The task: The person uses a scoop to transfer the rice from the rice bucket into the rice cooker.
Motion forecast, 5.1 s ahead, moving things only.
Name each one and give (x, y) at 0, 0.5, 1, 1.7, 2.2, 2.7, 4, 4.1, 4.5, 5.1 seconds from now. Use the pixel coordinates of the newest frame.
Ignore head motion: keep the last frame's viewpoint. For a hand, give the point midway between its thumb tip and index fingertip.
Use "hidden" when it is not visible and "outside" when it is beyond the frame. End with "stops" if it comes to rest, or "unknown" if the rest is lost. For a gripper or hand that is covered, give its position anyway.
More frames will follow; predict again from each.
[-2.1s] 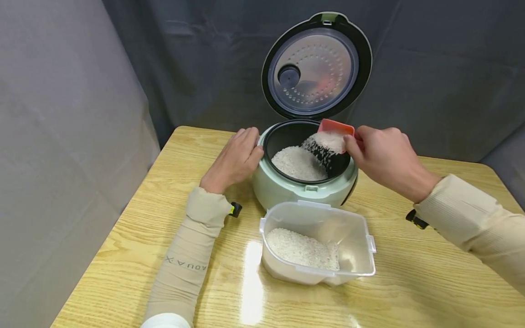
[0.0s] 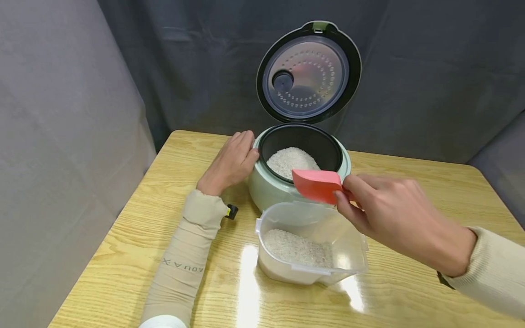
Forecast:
red plastic scoop: (318, 185) (317, 204) (310, 218) (288, 226) (287, 234) (296, 242) (304, 251) stops
right hand: (354, 200) (352, 220) (342, 229) (318, 231) (317, 232) (313, 241) (321, 250) stops

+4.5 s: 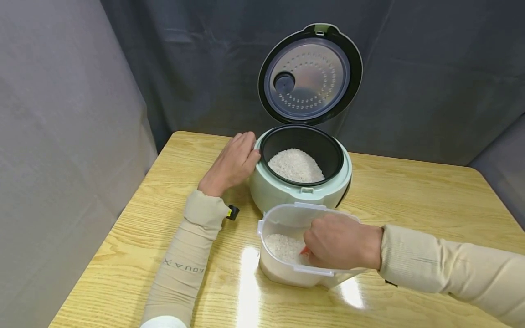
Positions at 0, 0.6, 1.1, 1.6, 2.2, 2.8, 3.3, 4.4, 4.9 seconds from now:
red plastic scoop: (306, 252) (305, 251) (302, 250) (297, 249) (292, 247) (288, 248) (285, 247) (288, 241) (289, 239)
right hand: (322, 250) (321, 251) (322, 250) (318, 252) (308, 251) (307, 248) (310, 245) (315, 239) (318, 237)

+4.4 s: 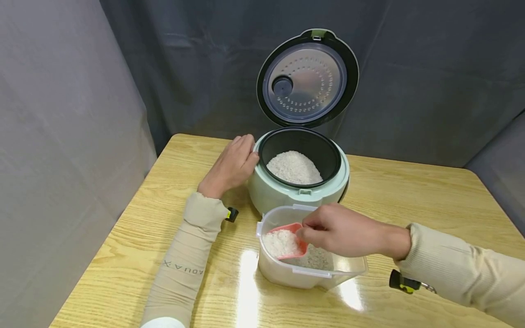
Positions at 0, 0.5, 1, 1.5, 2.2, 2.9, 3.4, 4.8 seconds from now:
red plastic scoop: (286, 241) (287, 239) (289, 235) (302, 223) (316, 177) (329, 150) (330, 146) (326, 154)
right hand: (313, 239) (316, 237) (321, 233) (338, 224) (349, 185) (352, 161) (355, 157) (354, 174)

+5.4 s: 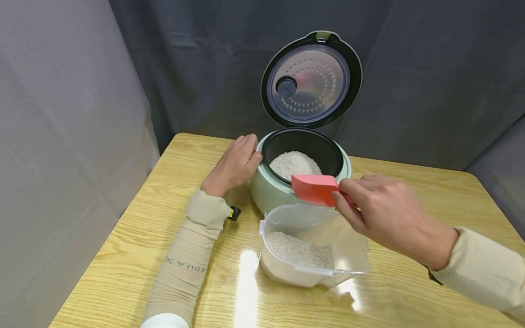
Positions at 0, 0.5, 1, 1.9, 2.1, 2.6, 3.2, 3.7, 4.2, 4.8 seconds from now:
red plastic scoop: (316, 190) (318, 207) (314, 230) (309, 244) (309, 248) (307, 251) (304, 250) (302, 251) (301, 250) (298, 248)
right hand: (351, 201) (357, 210) (348, 227) (335, 241) (326, 243) (323, 245) (320, 244) (319, 247) stops

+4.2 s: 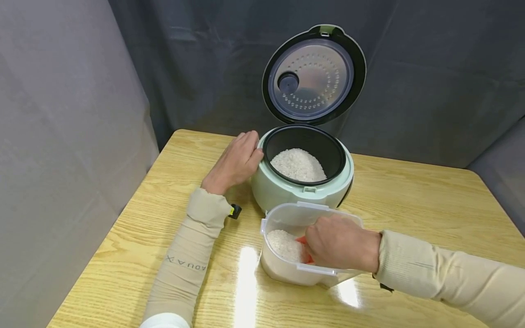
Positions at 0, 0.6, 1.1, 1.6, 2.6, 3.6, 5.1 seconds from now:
red plastic scoop: (303, 249) (300, 247) (298, 246) (296, 246) (289, 244) (283, 242) (292, 234)
right hand: (322, 247) (319, 248) (309, 251) (306, 250) (301, 243) (307, 238) (319, 232)

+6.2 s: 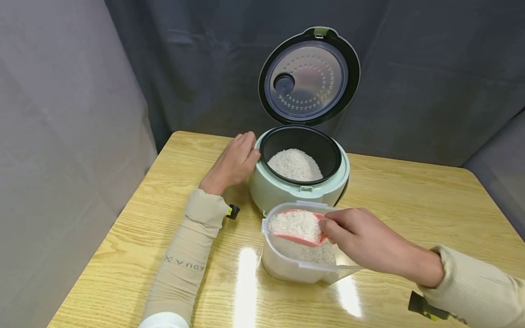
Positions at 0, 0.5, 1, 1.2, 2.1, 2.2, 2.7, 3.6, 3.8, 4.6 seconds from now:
red plastic scoop: (299, 227) (307, 222) (313, 214) (316, 209) (327, 172) (327, 166) (323, 154) (313, 147) (312, 145) (311, 140)
right hand: (330, 229) (343, 227) (349, 221) (351, 216) (358, 181) (357, 175) (348, 163) (339, 156) (336, 155) (331, 150)

